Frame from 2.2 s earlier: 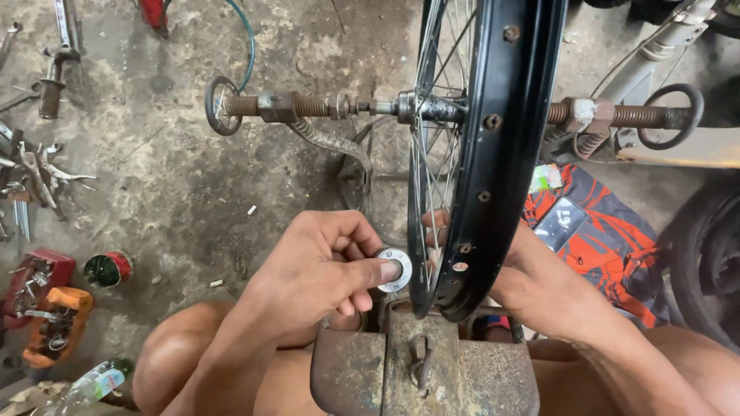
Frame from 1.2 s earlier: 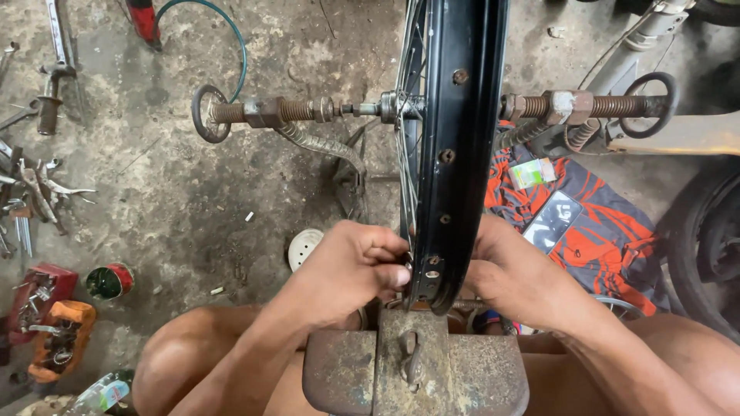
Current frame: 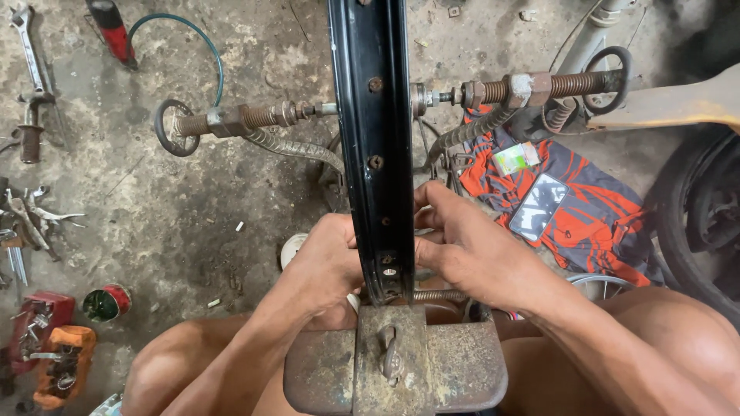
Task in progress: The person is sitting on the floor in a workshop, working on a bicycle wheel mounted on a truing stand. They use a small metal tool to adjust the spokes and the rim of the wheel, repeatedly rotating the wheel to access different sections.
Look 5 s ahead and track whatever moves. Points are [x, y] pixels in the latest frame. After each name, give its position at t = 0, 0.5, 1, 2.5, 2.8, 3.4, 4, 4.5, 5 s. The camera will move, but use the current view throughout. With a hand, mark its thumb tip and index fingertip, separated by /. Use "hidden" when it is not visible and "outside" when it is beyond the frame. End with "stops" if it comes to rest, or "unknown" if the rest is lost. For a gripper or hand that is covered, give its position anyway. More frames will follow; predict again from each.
round silver spoke wrench: hidden hidden [382, 248] [357, 235] [356, 234] [356, 234] [353, 233] stops
black-rimmed spoked bicycle wheel: [376, 121] [377, 121] [408, 115] [403, 129] [405, 127] [413, 117] [409, 121] [412, 115] [415, 113]
left hand: [419, 248]/[421, 246] [431, 251]/[411, 253] [386, 250]/[375, 251] [354, 234]/[345, 233] [352, 231]/[344, 231] [350, 232]/[344, 229] [349, 230]/[342, 228] stops
right hand: [406, 247]/[400, 220] [407, 248]/[396, 229] [411, 243]/[401, 222] [412, 223]/[402, 196] [410, 236]/[398, 203] [427, 208]/[419, 192] [411, 242]/[401, 208] [424, 241]/[422, 220] [438, 221]/[446, 213]

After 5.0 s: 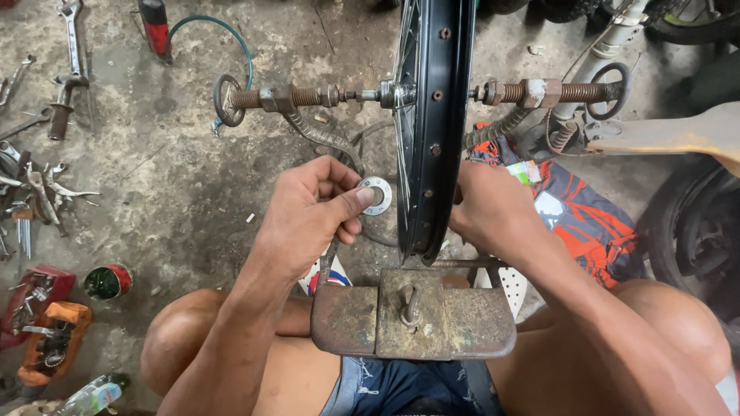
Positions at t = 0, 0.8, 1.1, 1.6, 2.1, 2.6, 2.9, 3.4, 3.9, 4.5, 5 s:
round silver spoke wrench: [372, 195] [377, 199] [383, 201] [390, 218] [388, 224] [402, 240] [398, 241] [409, 235] [400, 232] [400, 231] hidden
black-rimmed spoked bicycle wheel: [432, 104] [432, 101] [428, 89] [428, 93] [433, 101] [428, 105] [424, 105] [425, 102] [423, 100] [422, 104] [421, 106]
left hand: [368, 193]/[363, 191] [373, 196]/[368, 195] [379, 198]/[370, 197] [392, 215]/[381, 219] [385, 223]/[376, 223] [391, 237]/[395, 232] [392, 236]/[397, 231] [407, 234]/[415, 233] [405, 231]/[405, 232] [406, 228]/[403, 232] [405, 231]/[389, 236]
right hand: [446, 200]/[453, 195] [438, 223]/[457, 216] [433, 243]/[459, 239] [428, 259]/[452, 252] [436, 257]/[437, 243] [446, 246]/[446, 229] [442, 249]/[441, 232] [433, 248]/[434, 236] [424, 260]/[439, 253] stops

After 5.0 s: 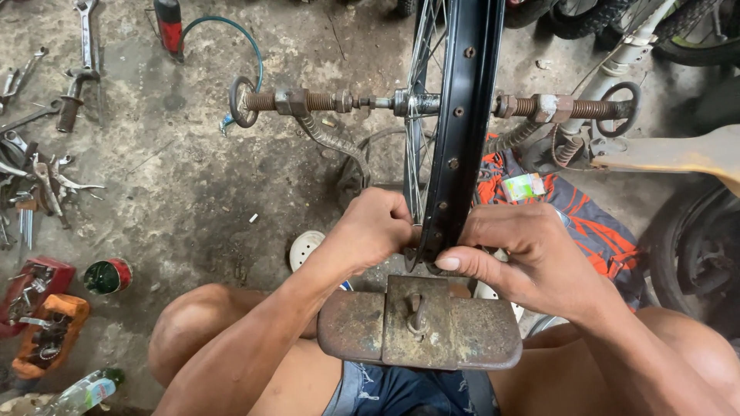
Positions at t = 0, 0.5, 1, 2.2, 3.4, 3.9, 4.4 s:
black-rimmed spoked bicycle wheel: [450, 113] [450, 114] [445, 108] [441, 107] [435, 107] [437, 106] [443, 112]
left hand: [421, 234]/[405, 239] [413, 236]/[402, 238] [424, 235]/[407, 242] [402, 242]/[416, 243] [405, 252]/[421, 244] [404, 247]/[413, 246] [411, 239]/[406, 239]

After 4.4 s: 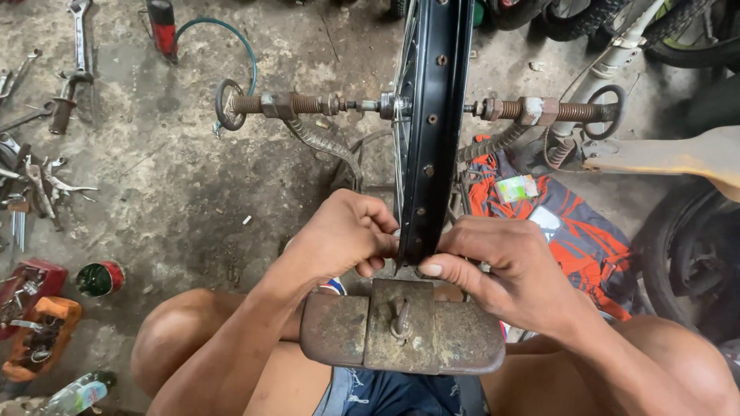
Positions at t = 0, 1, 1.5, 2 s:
round silver spoke wrench: [394, 243] [403, 248] [405, 257] [405, 262]
black-rimmed spoked bicycle wheel: [428, 116] [452, 126] [475, 133] [508, 136]
left hand: [399, 241]/[394, 241] [393, 249]/[389, 242] [393, 256]/[389, 251] [386, 256]/[405, 248]
right hand: [428, 269]/[444, 263] [462, 303]/[468, 276] [522, 335]/[499, 310] [559, 346]/[551, 328]

